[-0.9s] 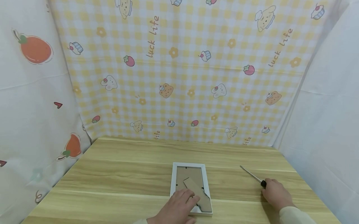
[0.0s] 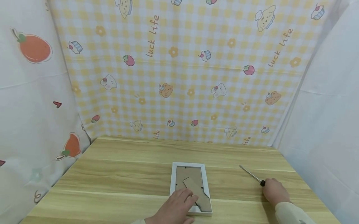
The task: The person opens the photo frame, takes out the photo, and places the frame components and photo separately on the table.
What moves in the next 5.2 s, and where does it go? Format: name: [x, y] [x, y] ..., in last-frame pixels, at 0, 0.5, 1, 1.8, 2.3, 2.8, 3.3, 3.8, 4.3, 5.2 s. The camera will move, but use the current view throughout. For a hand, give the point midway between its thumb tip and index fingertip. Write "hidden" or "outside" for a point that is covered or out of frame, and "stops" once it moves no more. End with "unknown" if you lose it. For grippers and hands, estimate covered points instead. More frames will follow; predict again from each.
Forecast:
black and yellow screwdriver: [263, 182] [262, 183] [261, 181] [246, 178] [234, 180] [224, 183] [216, 187] [206, 192] [199, 196] [193, 197]
left hand: [193, 210] [192, 210] [192, 209] [192, 207] [191, 205] [189, 203] [188, 201] [188, 199] [187, 197] [182, 199]
right hand: [266, 188] [266, 188] [265, 188] [247, 183] [235, 185] [227, 190] [218, 194] [208, 200] [203, 204] [195, 204]

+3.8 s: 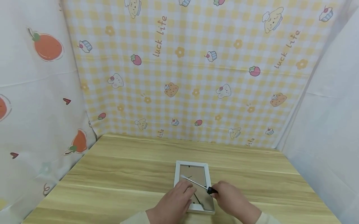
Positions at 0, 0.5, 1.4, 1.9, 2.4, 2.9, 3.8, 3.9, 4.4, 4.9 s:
black and yellow screwdriver: [209, 190] [203, 194] [197, 195] [196, 195] [197, 193] [195, 192] stops
left hand: [191, 197] [191, 194] [185, 197] [184, 196] stops
right hand: [212, 198] [206, 202] [198, 202] [197, 203] [198, 202] [198, 199] [197, 201] [197, 201] [195, 198] [195, 196]

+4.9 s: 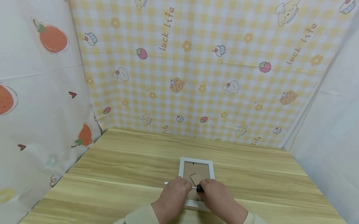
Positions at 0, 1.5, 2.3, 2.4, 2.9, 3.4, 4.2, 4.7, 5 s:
black and yellow screwdriver: [199, 189] [211, 187] [218, 189] [217, 189] [219, 188] [220, 187] [218, 185] stops
left hand: [188, 191] [178, 182] [172, 181] [173, 181] [176, 183] [177, 185] stops
right hand: [199, 194] [211, 194] [217, 196] [217, 197] [220, 196] [221, 195] [220, 192] [218, 191] [217, 191]

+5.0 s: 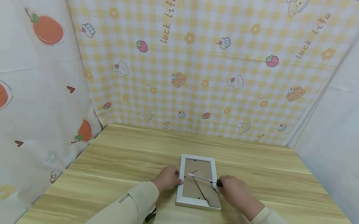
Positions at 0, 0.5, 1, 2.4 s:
black and yellow screwdriver: [218, 183] [217, 183] [216, 181] [212, 177]
right hand: [219, 190] [218, 190] [218, 188] [216, 183]

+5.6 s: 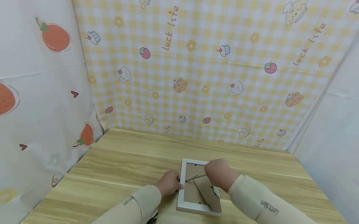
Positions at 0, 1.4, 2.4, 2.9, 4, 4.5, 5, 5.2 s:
black and yellow screwdriver: [206, 175] [217, 184] [217, 182] [216, 180] stops
right hand: [213, 178] [218, 193] [216, 189] [215, 187] stops

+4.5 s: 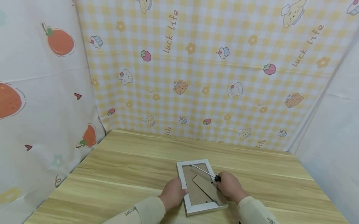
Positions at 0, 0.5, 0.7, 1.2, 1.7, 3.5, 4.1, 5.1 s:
black and yellow screwdriver: [217, 178] [217, 177] [217, 177] [225, 182] [229, 192] [228, 196] [230, 193] [232, 191]
left hand: [182, 193] [184, 195] [185, 195] [173, 179] [173, 171] unknown
right hand: [216, 185] [216, 185] [216, 185] [223, 190] [228, 201] [225, 206] [228, 201] [230, 199]

